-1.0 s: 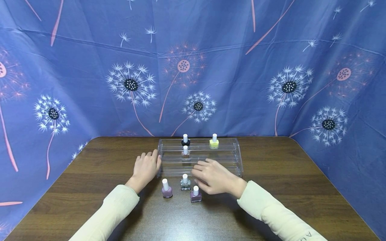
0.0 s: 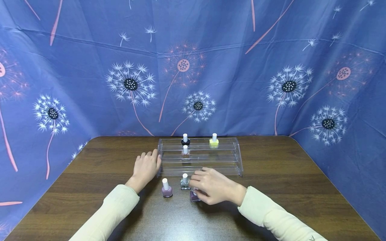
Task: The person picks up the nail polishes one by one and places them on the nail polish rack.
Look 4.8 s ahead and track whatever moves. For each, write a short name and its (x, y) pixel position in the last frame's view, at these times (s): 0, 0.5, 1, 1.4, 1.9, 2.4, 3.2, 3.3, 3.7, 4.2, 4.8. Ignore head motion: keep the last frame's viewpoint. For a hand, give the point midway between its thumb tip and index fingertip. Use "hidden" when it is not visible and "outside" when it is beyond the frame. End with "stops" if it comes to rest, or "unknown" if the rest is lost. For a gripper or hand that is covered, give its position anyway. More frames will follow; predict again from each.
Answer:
dark purple square nail polish bottle: (195, 195) (195, 196) (195, 195) (196, 193) (199, 187) (204, 175) (213, 160) (213, 159) (216, 152) stops
right hand: (197, 192) (198, 194) (199, 194) (200, 192) (203, 184) (208, 174) (218, 158) (218, 156) (221, 150) stops

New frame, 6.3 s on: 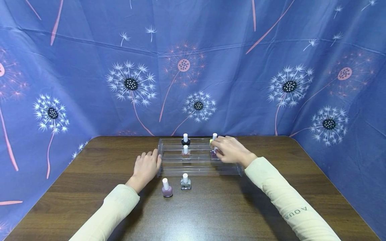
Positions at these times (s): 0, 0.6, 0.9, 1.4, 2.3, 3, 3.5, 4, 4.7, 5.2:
right hand: (218, 151) (218, 148) (215, 149) (208, 157) (200, 171) (194, 177) (190, 179) stops

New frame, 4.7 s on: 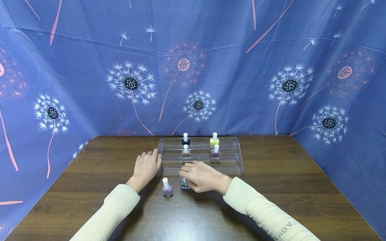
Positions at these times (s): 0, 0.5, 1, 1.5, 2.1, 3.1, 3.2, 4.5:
gray-green glitter nail polish bottle: (185, 182) (185, 181) (184, 176) (184, 171) (184, 165) stops
right hand: (188, 181) (188, 179) (187, 174) (188, 169) (188, 162) stops

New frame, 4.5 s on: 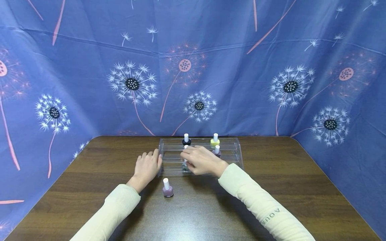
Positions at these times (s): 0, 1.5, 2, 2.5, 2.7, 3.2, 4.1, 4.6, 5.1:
mauve round nail polish bottle: (168, 189) (168, 189) (168, 189) (168, 189) (168, 189) (168, 189) (170, 187) (175, 186) (186, 184)
right hand: (189, 163) (175, 176) (170, 182) (168, 185) (168, 186) (169, 187) (171, 184) (179, 182) (189, 180)

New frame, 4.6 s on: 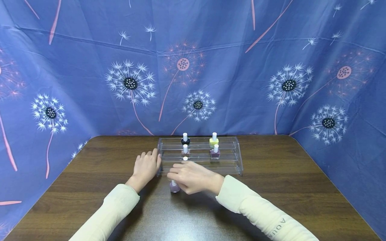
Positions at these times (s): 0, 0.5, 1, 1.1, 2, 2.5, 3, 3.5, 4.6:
mauve round nail polish bottle: (174, 185) (185, 183) (194, 179) (197, 178) (208, 168) (214, 161) (215, 161) stops
right hand: (178, 182) (189, 180) (199, 175) (202, 174) (218, 163) (220, 157) (221, 156) (221, 159) (221, 160)

